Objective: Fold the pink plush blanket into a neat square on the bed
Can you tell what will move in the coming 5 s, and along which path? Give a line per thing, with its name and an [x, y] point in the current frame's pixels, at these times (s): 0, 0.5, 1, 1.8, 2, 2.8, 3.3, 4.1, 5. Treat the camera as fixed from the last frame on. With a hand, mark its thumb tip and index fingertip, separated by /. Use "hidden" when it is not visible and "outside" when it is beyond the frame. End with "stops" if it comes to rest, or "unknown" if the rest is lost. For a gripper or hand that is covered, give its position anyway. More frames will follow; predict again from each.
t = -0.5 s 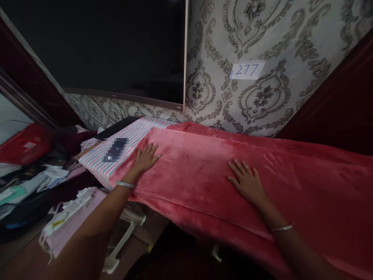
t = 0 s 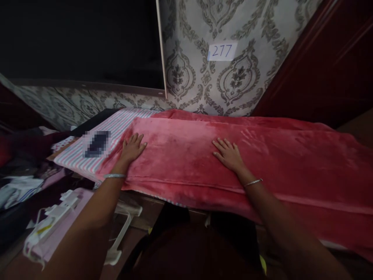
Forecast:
pink plush blanket: [248, 159] [248, 159] [248, 159] [235, 162] [237, 161] [236, 163] [235, 164] [231, 159] [235, 152]
left hand: [145, 143]/[142, 135] [145, 143]/[142, 137] [186, 177]/[187, 163] [113, 184]/[110, 175] [99, 180]/[98, 180] unknown
right hand: [213, 152]/[212, 143] [216, 153]/[213, 144] [209, 172]/[207, 159] [213, 176]/[208, 163] [213, 175]/[209, 163] [208, 182]/[196, 171] [209, 185]/[198, 175] [207, 187]/[193, 178] [198, 183]/[188, 177]

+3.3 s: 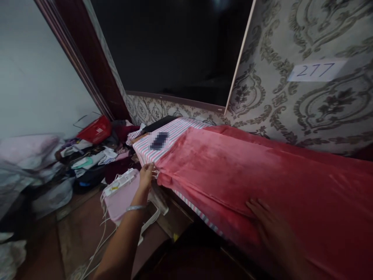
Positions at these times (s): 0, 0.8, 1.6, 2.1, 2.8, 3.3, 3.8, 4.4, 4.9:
pink plush blanket: [326, 214] [319, 203] [322, 197] [322, 197] [322, 197] [322, 197] [333, 196] [328, 186] [328, 186]
left hand: [154, 160]/[155, 166] [158, 159]/[155, 164] [197, 152]/[197, 142] unknown
right hand: [262, 221]/[250, 202] [257, 222]/[239, 203] [247, 212]/[235, 199] [366, 247]/[348, 225] outside outside outside unknown

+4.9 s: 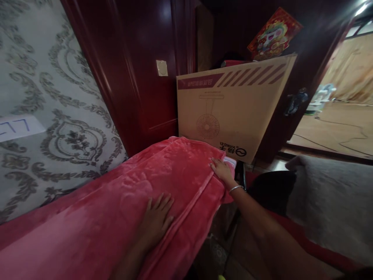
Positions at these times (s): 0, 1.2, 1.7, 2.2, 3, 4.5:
pink plush blanket: [117, 222] [115, 246] [116, 244] [110, 256] stops
left hand: [170, 216]/[175, 201] [171, 216]/[166, 200] [162, 227]/[164, 206] [121, 232]/[116, 216] [117, 234]/[118, 219] [118, 239]/[112, 222]
right hand: [211, 164]/[210, 159] [212, 166]/[213, 161] [212, 166]/[212, 161] [214, 166]/[214, 162] [162, 203]/[162, 201] [161, 204]/[160, 194]

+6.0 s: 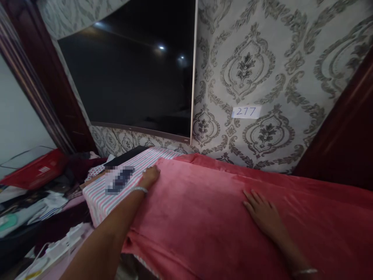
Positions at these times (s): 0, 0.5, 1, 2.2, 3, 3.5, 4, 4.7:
pink plush blanket: [277, 233] [269, 224] [277, 237] [315, 273] [314, 273] outside [340, 276] [346, 272]
left hand: [158, 170]/[156, 169] [157, 165]/[155, 165] [153, 171]/[150, 173] [138, 193]/[135, 195] [133, 196]/[129, 200] [173, 172]/[172, 170] unknown

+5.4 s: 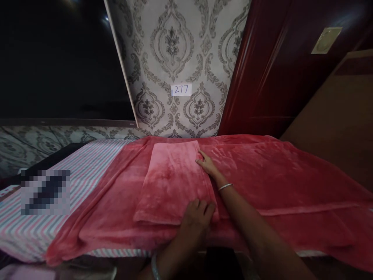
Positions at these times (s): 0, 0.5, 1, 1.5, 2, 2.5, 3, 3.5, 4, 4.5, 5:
left hand: [210, 221]/[215, 206] [171, 193]/[171, 178] [168, 162]/[167, 154] [174, 157]/[171, 150] [175, 156]/[173, 150] [174, 157]/[174, 155] [174, 188]/[175, 173] [176, 190]/[177, 174] [204, 213]/[208, 202] [191, 184]/[189, 188] [185, 171]/[181, 177]
right hand: [196, 161]/[197, 150] [199, 168]/[196, 156] [195, 154]/[194, 144] [200, 157]/[197, 148] [200, 166]/[202, 153] [207, 178]/[208, 166] [211, 184]/[211, 167] [232, 203]/[227, 191] [225, 199]/[221, 185] [228, 219]/[214, 200] [217, 192]/[213, 190]

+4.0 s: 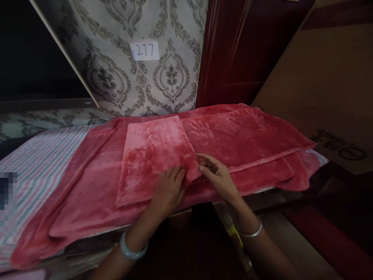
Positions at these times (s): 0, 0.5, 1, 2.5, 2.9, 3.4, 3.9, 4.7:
left hand: [183, 183]/[186, 173] [165, 160]/[165, 164] [157, 148]/[153, 154] [191, 172]/[189, 162] [183, 156]/[183, 156] [180, 153]/[182, 151] [132, 176]/[134, 176] [121, 194]/[125, 188]
right hand: [199, 166]/[196, 155] [204, 183]/[191, 169] [194, 163]/[190, 162] [196, 162]/[194, 163] [193, 153]/[191, 152] [192, 153]/[181, 140] [192, 150]/[186, 145] [195, 159]/[188, 152]

